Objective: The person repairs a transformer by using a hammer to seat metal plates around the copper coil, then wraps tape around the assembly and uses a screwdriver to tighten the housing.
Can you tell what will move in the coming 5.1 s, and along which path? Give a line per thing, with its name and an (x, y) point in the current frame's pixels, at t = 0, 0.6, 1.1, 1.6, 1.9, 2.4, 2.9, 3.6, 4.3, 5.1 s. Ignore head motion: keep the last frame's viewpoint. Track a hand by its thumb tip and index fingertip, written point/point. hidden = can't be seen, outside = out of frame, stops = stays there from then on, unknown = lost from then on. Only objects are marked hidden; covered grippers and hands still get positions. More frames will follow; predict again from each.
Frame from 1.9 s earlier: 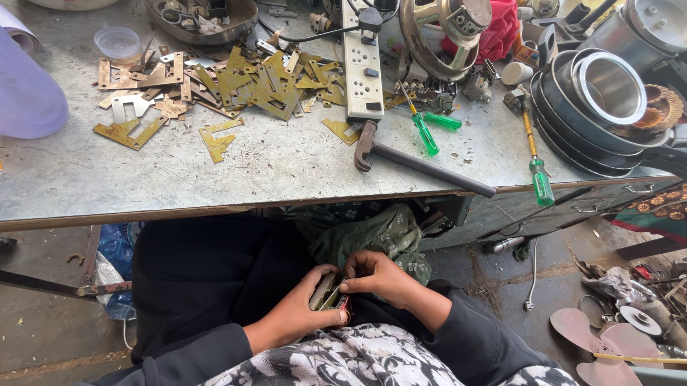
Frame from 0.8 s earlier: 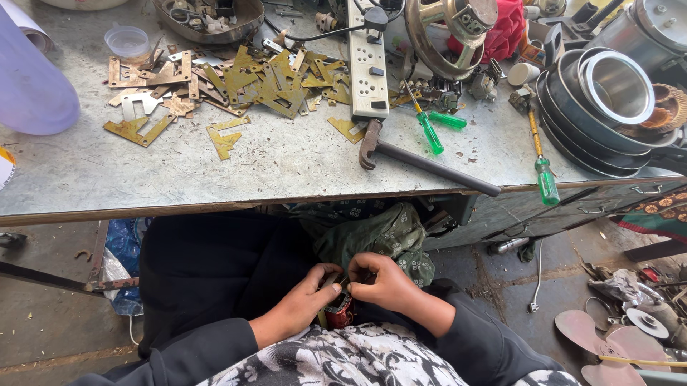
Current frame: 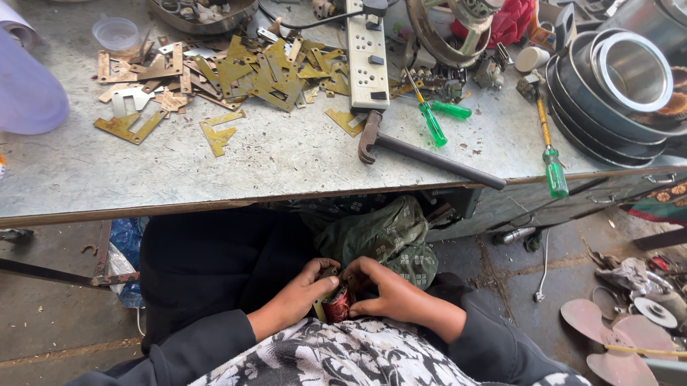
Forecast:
small transformer with copper coil: (334, 299) (332, 296) (336, 284) (338, 289) (343, 292) (340, 294) (328, 297) (323, 301) (324, 302) (326, 309)
left hand: (333, 281)/(337, 267) (330, 275)/(336, 264) (332, 267)/(341, 254) (339, 270)/(341, 256) (344, 283)/(347, 262) (347, 301)/(347, 274) (338, 307)/(343, 282) (336, 307)/(327, 271) (326, 287)/(333, 276) (335, 299)/(337, 277)
right hand: (352, 312)/(347, 276) (353, 308)/(355, 282) (359, 294)/(362, 276) (360, 280)/(360, 278) (359, 289)/(370, 287) (366, 310)/(362, 299) (357, 310)/(348, 295) (336, 322)/(350, 309) (346, 308)/(342, 289) (348, 322)/(354, 310)

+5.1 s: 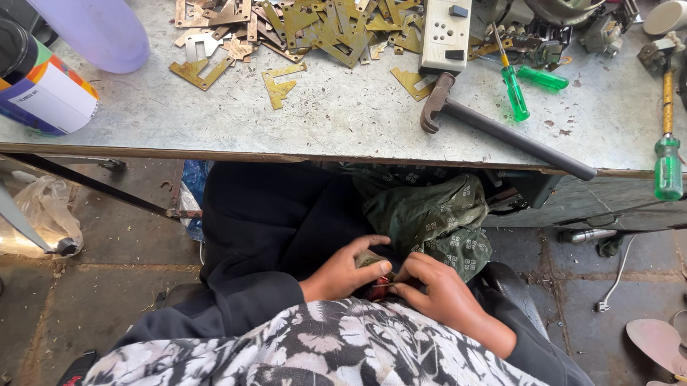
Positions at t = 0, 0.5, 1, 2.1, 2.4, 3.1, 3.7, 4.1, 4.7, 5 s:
small transformer with copper coil: (375, 274) (372, 271) (376, 252) (388, 257) (379, 250) (375, 241) (383, 253) (381, 267) (381, 265) (386, 254)
left hand: (386, 266)/(389, 246) (385, 267)/(387, 246) (370, 222)/(383, 224) (395, 243)/(400, 236) (376, 210)/(391, 239) (366, 199)/(399, 232) (380, 229)/(398, 229) (394, 271)/(402, 243) (393, 283)/(406, 256) (390, 271)/(405, 242)
right hand: (395, 291)/(403, 280) (385, 293)/(400, 276) (396, 267)/(410, 259) (399, 234)/(402, 237) (397, 235)/(396, 235) (399, 229)/(400, 230) (406, 245)/(408, 242) (397, 254)/(395, 248) (395, 277)/(393, 268) (409, 292)/(406, 281)

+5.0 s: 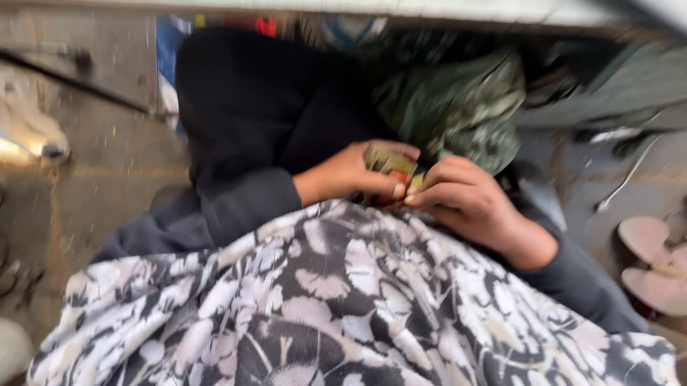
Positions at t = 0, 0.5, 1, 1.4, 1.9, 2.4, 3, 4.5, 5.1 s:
small transformer with copper coil: (392, 175) (383, 179) (384, 197) (381, 181) (387, 189) (384, 167) (402, 174) (390, 172) (363, 153)
left hand: (396, 193)/(413, 161) (392, 179)/(414, 162) (386, 207)/(412, 179) (387, 176)/(410, 162) (390, 197)/(413, 172) (374, 124)/(405, 156) (399, 142)/(414, 141) (404, 193)/(394, 149) (340, 98)/(381, 140)
right hand: (417, 217)/(415, 205) (417, 204)/(409, 190) (421, 225)/(408, 211) (412, 177)/(411, 170) (422, 227)/(416, 210) (418, 161)/(415, 155) (425, 148)/(431, 149) (410, 166)/(418, 173) (396, 117)/(389, 129)

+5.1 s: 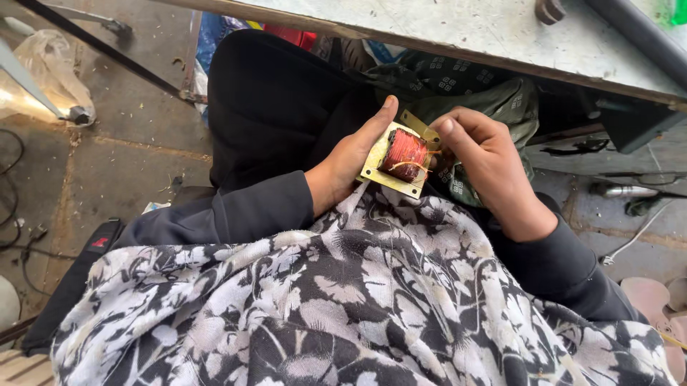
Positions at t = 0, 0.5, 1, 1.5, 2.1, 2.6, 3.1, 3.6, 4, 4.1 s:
small transformer with copper coil: (401, 157) (399, 165) (408, 178) (408, 191) (402, 187) (413, 154) (401, 145) (373, 140) (342, 111) (327, 102)
left hand: (389, 100)/(420, 147) (391, 104)/(435, 148) (405, 116)/(426, 156) (419, 126)/(445, 164) (408, 123)/(432, 159) (401, 116)/(421, 149) (388, 116)/(419, 142) (352, 102)/(398, 107) (299, 47)/(378, 56) (276, 36)/(362, 43)
right hand: (443, 125)/(431, 136) (435, 132)/(423, 138) (426, 161)/(423, 146) (431, 177)/(427, 161) (422, 162)/(419, 158) (440, 136)/(435, 127) (441, 130)/(437, 113) (609, 46)/(614, 33) (548, 52)/(561, 11) (526, 75)/(536, 29)

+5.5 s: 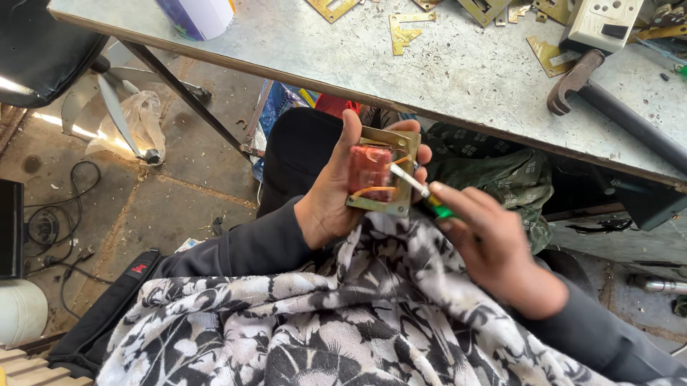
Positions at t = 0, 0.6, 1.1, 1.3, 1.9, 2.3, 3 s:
small transformer with copper coil: (379, 170) (413, 201) (415, 204) (416, 199) (422, 189) (424, 177) (422, 185)
small green-handled screwdriver with yellow collar: (428, 196) (460, 183) (464, 188) (475, 174) (498, 160) (475, 192) (474, 204)
left hand: (339, 111)/(411, 127) (413, 176)/(434, 159) (410, 174)/(432, 161) (418, 173)/(439, 160) (410, 138)/(445, 165) (405, 135)/(442, 163) (414, 144)/(447, 179)
right hand: (446, 219)/(433, 182) (442, 196)/(445, 183) (449, 200)/(452, 180) (454, 195)/(460, 182) (474, 176)/(476, 172) (454, 196)/(459, 178) (451, 211)/(455, 192)

